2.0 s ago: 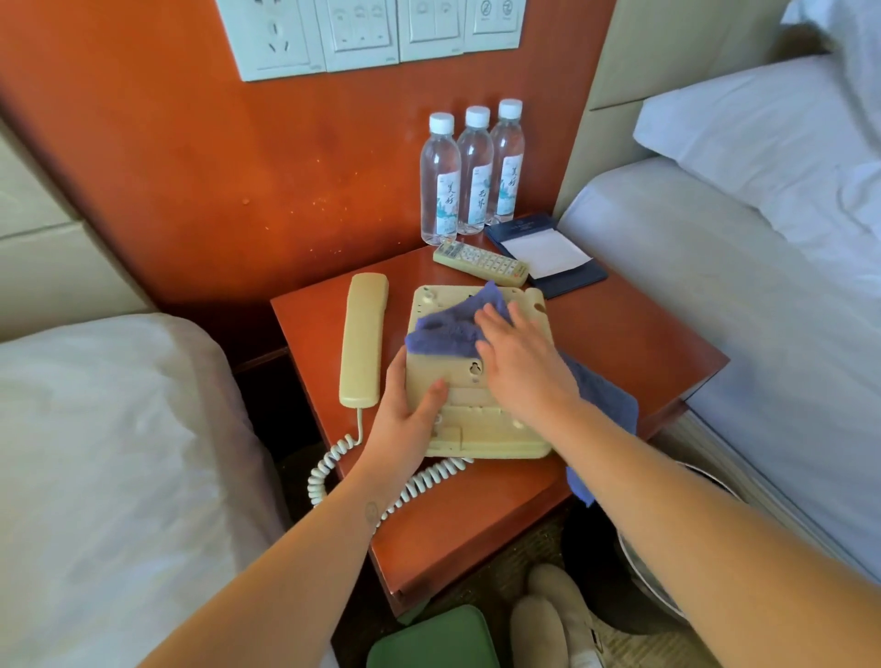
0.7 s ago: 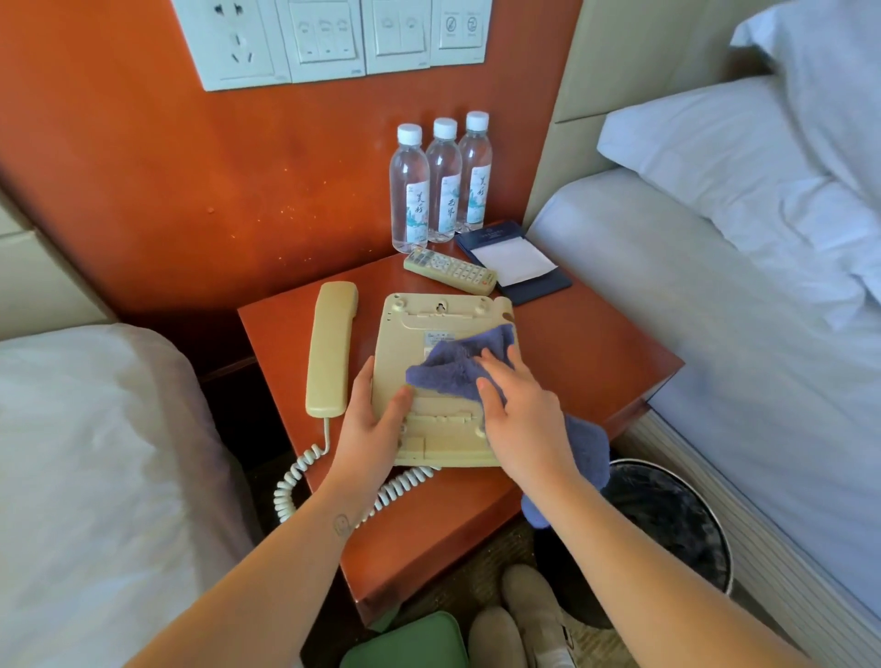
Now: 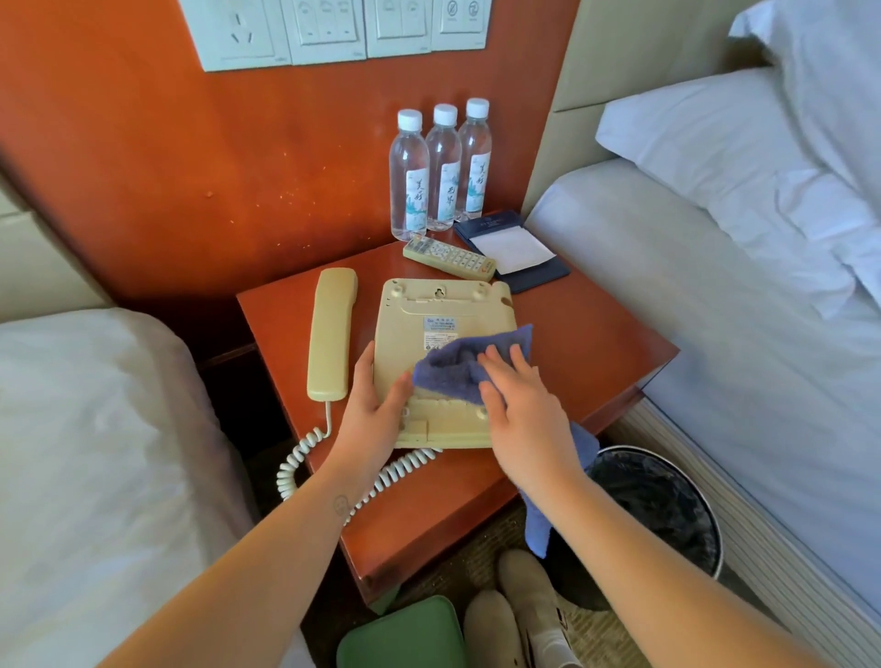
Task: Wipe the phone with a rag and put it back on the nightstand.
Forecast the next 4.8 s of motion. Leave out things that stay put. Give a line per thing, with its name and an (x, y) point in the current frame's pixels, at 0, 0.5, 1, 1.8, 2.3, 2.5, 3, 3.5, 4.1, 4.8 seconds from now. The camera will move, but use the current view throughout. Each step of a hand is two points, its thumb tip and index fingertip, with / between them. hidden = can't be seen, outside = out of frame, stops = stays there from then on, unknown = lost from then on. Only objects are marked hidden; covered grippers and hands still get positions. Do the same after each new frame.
beige telephone base with orange keypad: (443, 365) (444, 362) (446, 361) (448, 360) (446, 361) (441, 362) (438, 360) (452, 361) (435, 356) (467, 307)
blue rag: (505, 393) (487, 390) (493, 419) (546, 362) (504, 408) (521, 411) (479, 311) (541, 306) (541, 390) (506, 333)
left hand: (409, 373)/(389, 339) (346, 359)/(393, 352) (387, 364)/(397, 340) (383, 363)/(378, 336) (383, 363)/(382, 340) (393, 360)/(395, 360) (398, 366)/(379, 339) (414, 372)/(397, 347) (395, 362)/(389, 354) (462, 283)/(480, 235)
right hand: (487, 377)/(481, 345) (404, 357)/(388, 337) (403, 399)/(400, 378) (507, 270)/(508, 254) (481, 379)/(469, 350) (493, 325)/(498, 351) (419, 236)/(430, 261) (575, 246)/(569, 254) (513, 322)/(512, 353) (467, 224)/(462, 227)

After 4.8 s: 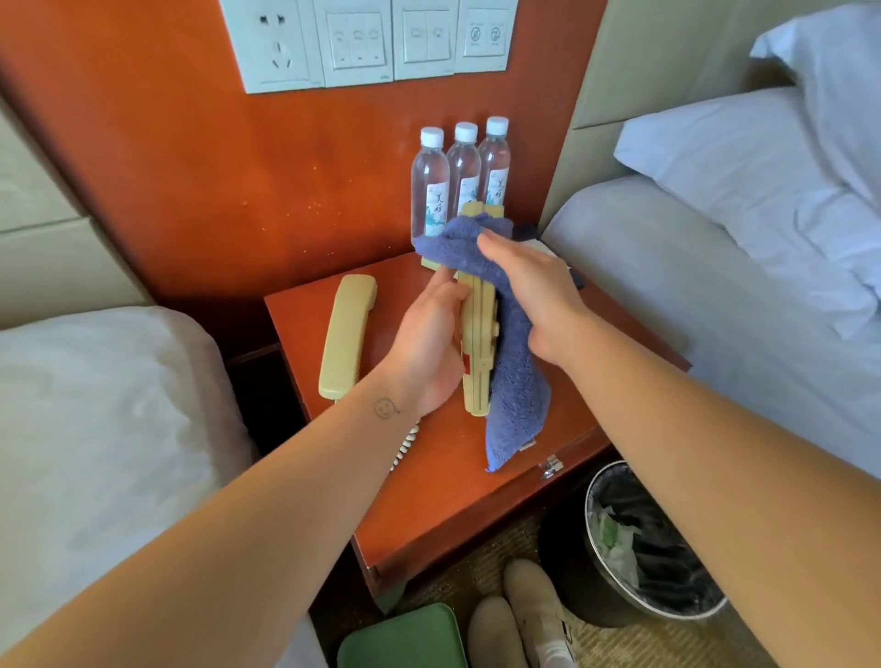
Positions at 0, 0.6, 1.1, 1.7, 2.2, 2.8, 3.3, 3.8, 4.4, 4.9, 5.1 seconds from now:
beige telephone base with orange keypad: (478, 314) (502, 314) (496, 309) (466, 296) (491, 302) (482, 372) (485, 380) (478, 384) stops
beige telephone handset: (347, 336) (347, 336) (347, 336) (347, 336) (347, 336) (347, 336) (347, 336) (349, 335) (413, 306) (457, 373) (449, 371)
blue rag: (509, 337) (515, 380) (509, 441) (587, 315) (573, 340) stops
left hand: (474, 291)/(492, 246) (496, 268)/(504, 275) (488, 285)/(484, 255) (446, 275)/(435, 246) (476, 297)/(478, 251) (433, 388)/(412, 344) (433, 394)/(411, 344) (358, 361)/(316, 345) (440, 323)/(424, 332) (419, 422)/(382, 411) (413, 477)/(383, 430)
right hand: (481, 236)/(475, 239) (493, 366)/(515, 289) (481, 412)/(495, 391) (553, 270)/(578, 238) (453, 252)/(470, 262) (535, 360)/(509, 364) (537, 383)/(519, 375) (426, 337)/(417, 345) (423, 303)/(414, 303) (473, 392)/(463, 375) (466, 385)/(457, 369)

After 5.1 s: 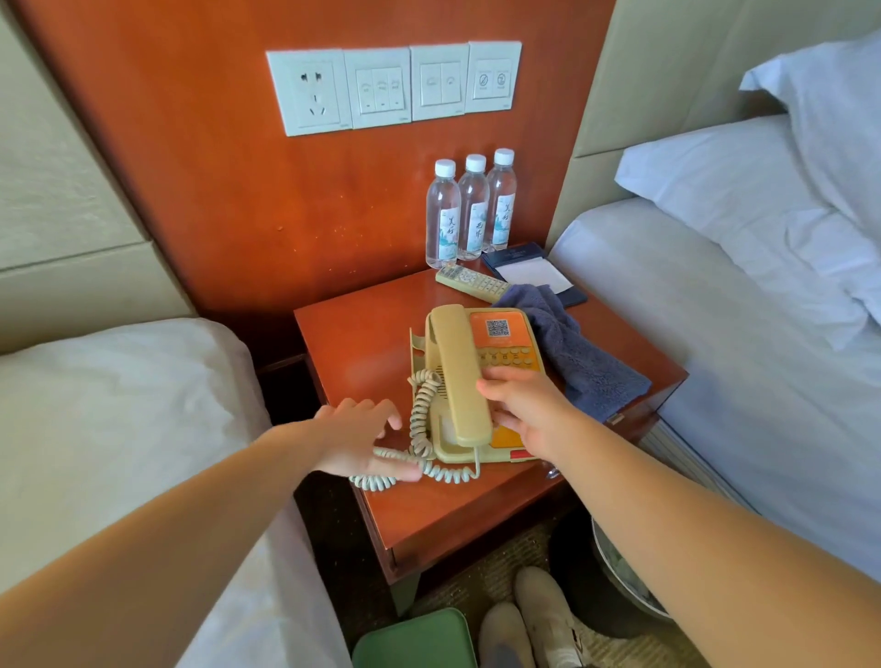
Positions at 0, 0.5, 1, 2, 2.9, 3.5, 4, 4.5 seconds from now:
beige telephone base with orange keypad: (487, 384) (487, 384) (488, 384) (405, 287) stops
beige telephone handset: (460, 375) (453, 376) (455, 377) (375, 292) stops
blue rag: (575, 353) (575, 353) (575, 353) (575, 353) (575, 353) (577, 350) (572, 348) (590, 217)
beige remote control: (474, 284) (474, 284) (474, 284) hidden (470, 268) (490, 276) stops
left hand: (427, 467)/(400, 429) (410, 334)/(415, 313) (411, 349)/(424, 357) (331, 280)/(333, 286) (492, 309)/(487, 285) (499, 330)/(499, 312) (517, 341)/(519, 329) (433, 288)/(426, 280)
right hand: (475, 387)/(467, 373) (464, 385)/(467, 365) (494, 365)/(513, 369) (418, 266)/(415, 273) (534, 277)/(545, 263) (534, 297)/(538, 292) (559, 323)/(571, 321) (610, 169)/(614, 164)

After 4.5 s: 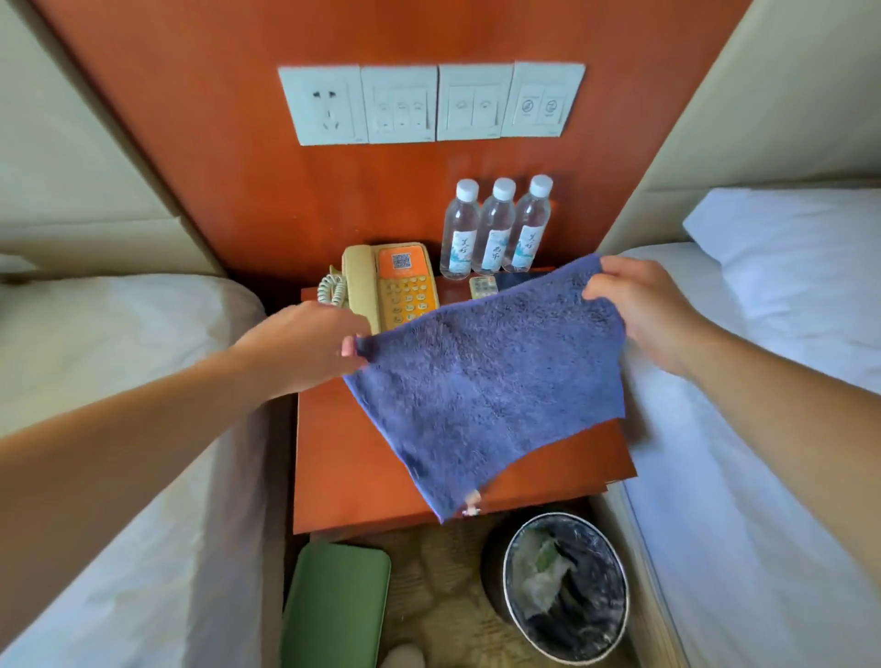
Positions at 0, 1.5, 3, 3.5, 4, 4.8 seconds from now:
blue rag: (489, 379) (427, 461) (496, 435) (418, 435) (513, 429) (383, 490)
left hand: (363, 364)/(354, 360) (326, 432)/(328, 417) (340, 438)/(336, 402) (336, 438)/(335, 401) (340, 437)/(338, 397) (326, 428)/(329, 407)
right hand: (582, 293)/(578, 296) (507, 415)/(510, 395) (467, 447)/(476, 406) (383, 458)/(383, 413) (479, 424)/(506, 394) (347, 452)/(369, 412)

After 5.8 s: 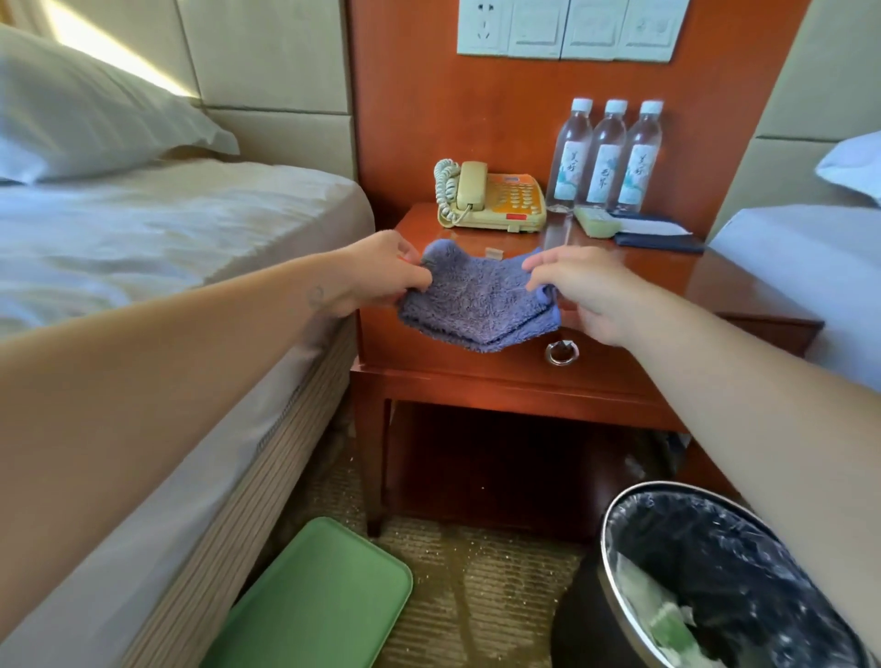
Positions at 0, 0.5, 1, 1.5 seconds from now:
blue rag: (479, 296) (443, 454) (351, 595) (342, 608)
left hand: (425, 284)/(423, 270) (380, 461)/(385, 433) (314, 581)/(329, 564) (282, 623)/(257, 577)
right hand: (531, 289)/(522, 271) (489, 432)/(478, 411) (403, 589)/(391, 566) (373, 665)/(361, 646)

